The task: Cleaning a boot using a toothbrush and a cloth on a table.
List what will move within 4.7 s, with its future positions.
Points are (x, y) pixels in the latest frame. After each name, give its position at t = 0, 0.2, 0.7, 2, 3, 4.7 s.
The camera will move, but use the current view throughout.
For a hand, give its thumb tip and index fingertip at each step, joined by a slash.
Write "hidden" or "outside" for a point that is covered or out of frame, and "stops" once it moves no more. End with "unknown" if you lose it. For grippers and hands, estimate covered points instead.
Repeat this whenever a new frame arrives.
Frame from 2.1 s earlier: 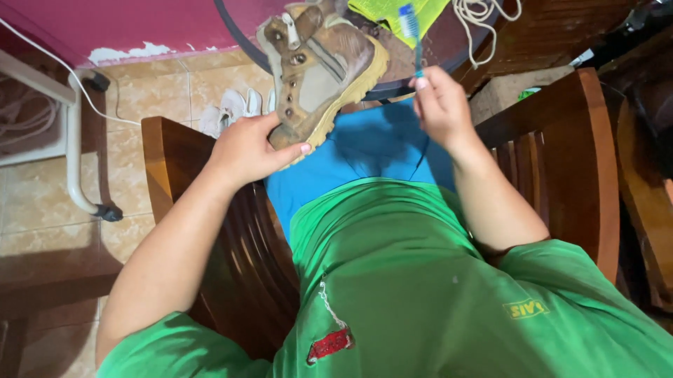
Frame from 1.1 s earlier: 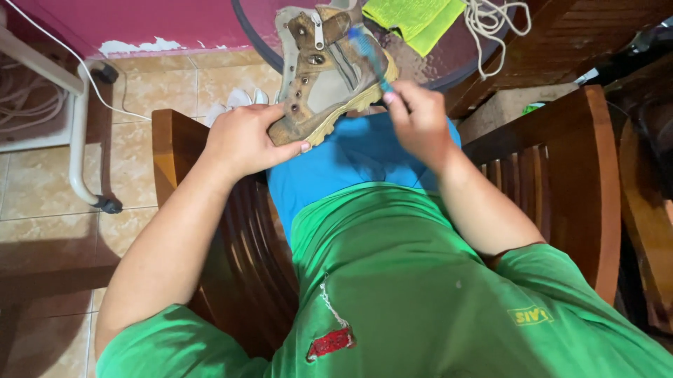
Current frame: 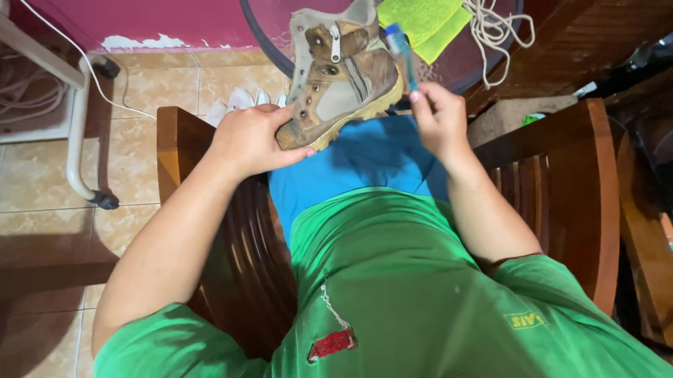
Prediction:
tan hiking boot: (339, 78) (337, 77) (340, 80) (341, 77) (337, 74) outside
blue toothbrush: (406, 61) (391, 71) (414, 74) (394, 70) (376, 96) hidden
left hand: (310, 154)/(295, 120) (312, 153)/(296, 123) (309, 155)/(293, 122) (311, 150)/(286, 130) (306, 150)/(284, 131) outside
right hand: (412, 95)/(404, 97) (404, 102)/(399, 101) (416, 107)/(405, 115) (400, 106)/(408, 119) (387, 128)/(389, 132) outside

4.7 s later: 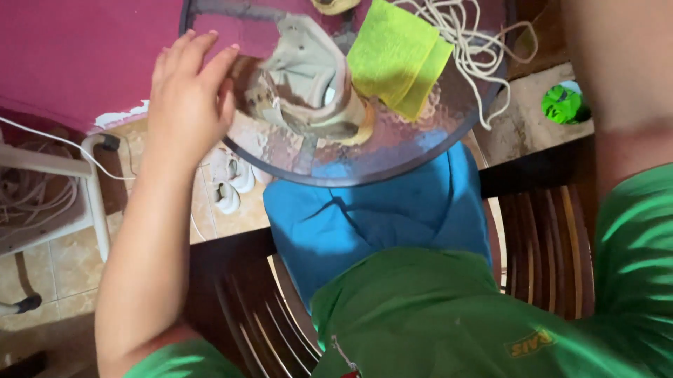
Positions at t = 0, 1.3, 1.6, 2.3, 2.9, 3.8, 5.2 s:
tan hiking boot: (303, 84) (305, 129) (320, 150) (343, 161) (372, 162) (341, 194) (304, 218)
blue toothbrush: hidden hidden (499, 77) (368, 178) (394, 182) (378, 231) (369, 204)
left hand: (231, 90)/(242, 52) (270, 141)/(262, 149) (285, 150)/(274, 168) (317, 183)/(304, 189) (356, 182)/(339, 190) (333, 207)/(291, 227) (277, 250)/(269, 235)

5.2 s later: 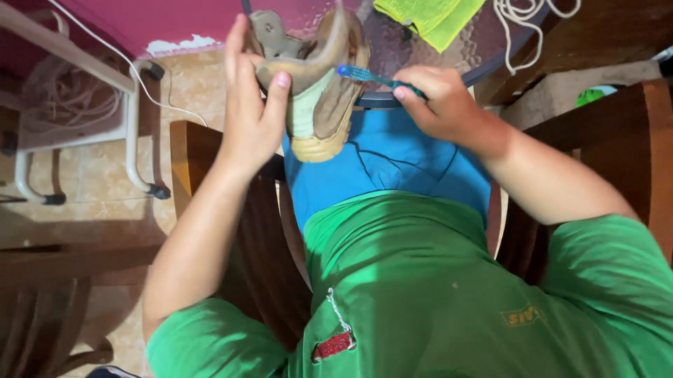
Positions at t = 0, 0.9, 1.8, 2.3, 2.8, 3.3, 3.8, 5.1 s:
blue toothbrush: (379, 80) (323, 129) (324, 128) (326, 121) (329, 141) (339, 134) (343, 127) (327, 67)
left hand: (285, 73)/(281, 72) (282, 79)/(257, 72) (284, 89)/(254, 82) (275, 84)/(248, 80) (280, 88)/(253, 81) (303, 93)/(259, 88) (295, 83)/(259, 89) (283, 79)/(254, 81)
right hand: (397, 91)/(394, 85) (348, 116)/(364, 112) (354, 117)/(356, 110) (358, 129)/(359, 124) (356, 148)/(355, 142) (366, 141)/(365, 133) (374, 132)/(369, 125) (352, 78)/(365, 83)

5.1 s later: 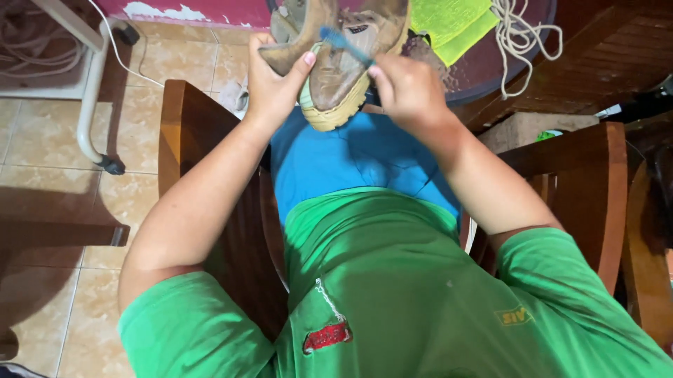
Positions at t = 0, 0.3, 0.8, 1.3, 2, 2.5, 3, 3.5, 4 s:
tan hiking boot: (339, 55) (338, 58) (336, 57) (333, 63) (341, 69) (344, 65) (347, 63) stops
blue toothbrush: (351, 50) (335, 57) (336, 51) (343, 34) (346, 59) (349, 79) (378, 64) (382, 78) (388, 79)
left hand: (309, 51)/(276, 47) (311, 55)/(277, 47) (310, 55)/(278, 45) (310, 58)/(277, 46) (308, 60)/(278, 51) (311, 62)/(275, 47) (321, 63)/(282, 49) stops
right hand: (375, 67)/(385, 75) (367, 70)/(373, 70) (364, 65)/(372, 65) (368, 55)/(375, 60) (374, 77)/(380, 76) (377, 96)/(379, 95) (392, 93)/(392, 88) (401, 98)/(405, 106) (411, 91)/(416, 100)

